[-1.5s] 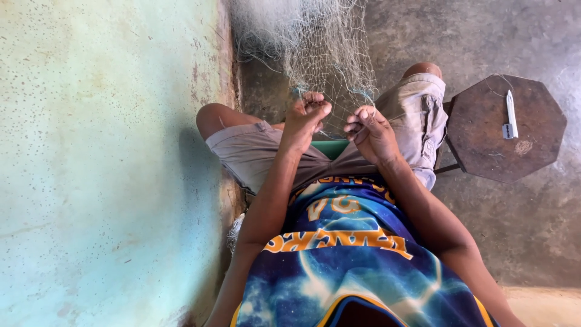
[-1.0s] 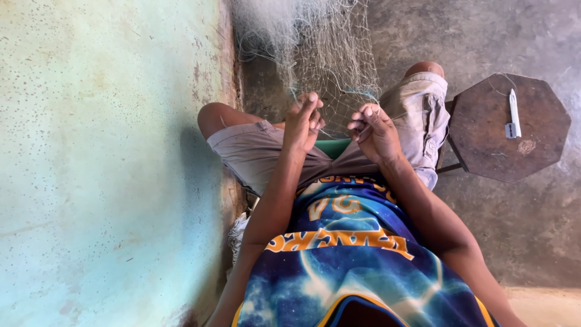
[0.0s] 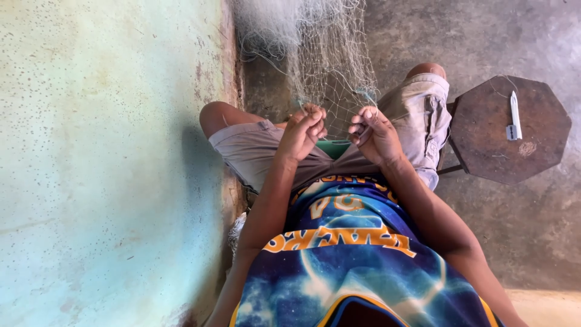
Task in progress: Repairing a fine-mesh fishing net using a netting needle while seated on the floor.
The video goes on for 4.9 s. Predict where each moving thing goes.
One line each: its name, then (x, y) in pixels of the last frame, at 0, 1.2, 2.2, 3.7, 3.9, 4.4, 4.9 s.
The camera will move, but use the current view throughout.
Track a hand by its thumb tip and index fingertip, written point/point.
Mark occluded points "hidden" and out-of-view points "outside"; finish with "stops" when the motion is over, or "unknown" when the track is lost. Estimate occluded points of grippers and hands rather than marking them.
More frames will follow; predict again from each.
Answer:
fine-mesh fishing net: (318, 47) (295, 44) (286, 48) (323, 58) (321, 56) (315, 56) (311, 57)
left hand: (321, 116)/(321, 115) (331, 113)/(326, 106) (318, 119)/(315, 113) (318, 116)/(321, 106) (311, 110)/(310, 108) (309, 112)/(306, 112) (316, 113)/(310, 108)
right hand: (366, 113)/(361, 112) (354, 110)/(360, 102) (376, 94)/(376, 100) (380, 102)/(374, 104) (382, 103)/(375, 105) (376, 104)/(370, 106) (372, 103)/(366, 105)

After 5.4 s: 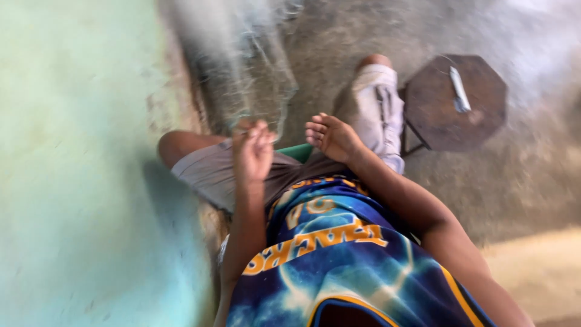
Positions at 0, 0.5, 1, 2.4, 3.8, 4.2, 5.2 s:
fine-mesh fishing net: (247, 55) (257, 18) (269, 13) (234, 39) (229, 50) (228, 58) (231, 51)
small razor blade: (459, 105) (459, 105) (464, 104) (304, 106) (296, 116) (297, 116) (303, 128)
left hand: (258, 131)/(249, 129) (219, 138)/(217, 140) (221, 136)/(220, 138) (297, 114)/(282, 108) (294, 124)/(280, 119) (294, 126)/(281, 121) (279, 129)/(268, 126)
right hand: (321, 117)/(315, 119) (460, 109)/(468, 110) (463, 101)/(468, 101) (305, 113)/(307, 107) (295, 118)/(295, 118) (298, 114)/(297, 116) (305, 130)/(303, 130)

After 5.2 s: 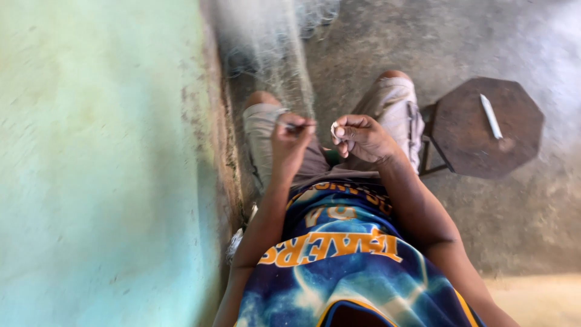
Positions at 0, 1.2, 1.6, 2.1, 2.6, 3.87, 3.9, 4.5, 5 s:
fine-mesh fishing net: (277, 44) (306, 12) (309, 6) (263, 32) (256, 54) (279, 85) (280, 84) (277, 85) (251, 82)
white netting needle: (491, 116) (491, 116) (494, 114) (499, 94) (321, 117) (348, 121) (348, 121) (347, 122) (323, 138)
small razor blade: (335, 129) (462, 141) stops
left hand: (313, 126)/(302, 122) (263, 114)/(259, 110) (231, 113)/(227, 97) (234, 151)/(233, 144) (262, 147)/(263, 139) (275, 141)/(278, 136) (273, 140)/(276, 135) (272, 148)/(271, 145) (264, 158)/(262, 156)
right hand: (337, 131)/(336, 130) (457, 192)/(455, 187) (495, 124)/(506, 123) (491, 111)/(485, 104) (326, 124)/(317, 121) (357, 130)/(349, 126) (356, 130)/(348, 127) (355, 130)/(347, 127) (333, 142)/(331, 140)

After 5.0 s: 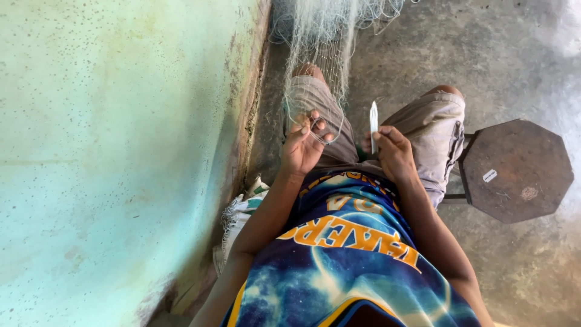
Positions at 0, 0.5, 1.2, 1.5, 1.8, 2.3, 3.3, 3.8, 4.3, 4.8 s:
white netting needle: (374, 127) (339, 138) (330, 133) (332, 131) (328, 128) (325, 118) (367, 79) (365, 117) (346, 146) (364, 134)
left hand: (309, 129)/(307, 127) (301, 128)/(298, 126) (308, 133)/(302, 130) (309, 130)/(304, 129) (316, 132)/(311, 130) (327, 124)/(316, 123) (327, 122)/(316, 122) (326, 123)/(317, 120) (327, 122)/(318, 120) (331, 122)/(320, 122)
right hand: (376, 136)/(375, 133) (343, 145)/(344, 135) (334, 141)/(336, 132) (335, 134)/(336, 128) (330, 133)/(331, 128) (324, 113)/(326, 92) (378, 62)/(371, 57) (340, 112)/(339, 109) (328, 140)/(328, 139) (346, 139)/(343, 130)

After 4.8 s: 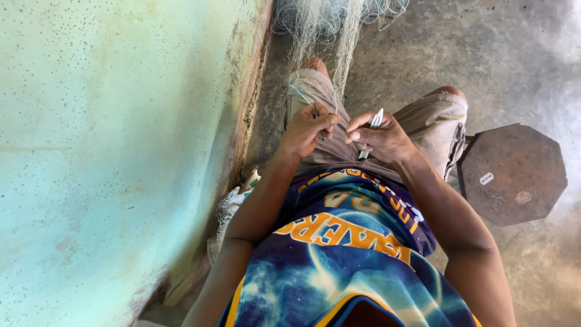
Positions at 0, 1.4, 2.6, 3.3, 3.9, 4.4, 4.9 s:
white netting needle: (371, 133) (358, 127) (363, 146) (344, 137) (361, 111) (413, 113) (447, 106)
left hand: (336, 118)/(324, 118) (329, 118)/(325, 117) (321, 120)/(320, 121) (323, 121)/(321, 120) (326, 122)/(321, 123) (322, 116)/(316, 121) (314, 113)/(311, 118)
right hand: (351, 137)/(348, 128) (336, 126)/(333, 123) (371, 126)/(359, 122) (341, 127)/(342, 126) (357, 111)/(353, 104) (426, 113)/(419, 102) (459, 97)/(453, 99)

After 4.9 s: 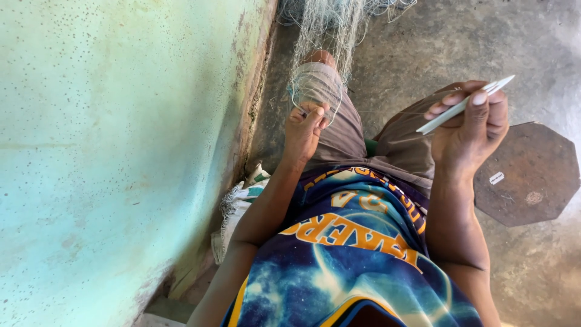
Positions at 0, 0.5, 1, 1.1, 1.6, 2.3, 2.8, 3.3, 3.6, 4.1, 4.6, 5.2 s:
fine-mesh fishing net: (330, 38) (329, 38) (331, 31) (331, 31) (331, 32) (331, 31) (333, 30) (344, 29) (332, 27) (335, 22) (336, 20) (339, 16)
white netting needle: (465, 104) (484, 77) (467, 42) (458, 36) (427, 13) (430, 88) (356, 145) (246, 198) (327, 152) (336, 93) (328, 108) (317, 143)
left hand: (323, 109)/(320, 114) (320, 108)/(320, 114) (317, 112)/(311, 118) (317, 111)/(306, 120) (319, 116)/(302, 126) (311, 112)/(305, 109) (314, 113)/(312, 121) (322, 122)/(315, 127) (300, 114)/(296, 116) (301, 116)/(298, 119) (303, 119)/(302, 120) (306, 115)/(304, 117)
right hand: (479, 96)/(472, 97) (504, 63)/(488, 56) (486, 21)/(468, 20) (480, 8)/(462, 8) outside (441, 80)/(423, 81) (355, 158)/(348, 161) (251, 198)/(254, 193) (329, 162)/(317, 155) (333, 101)/(336, 88) (327, 113)/(326, 104) (311, 157)/(308, 154)

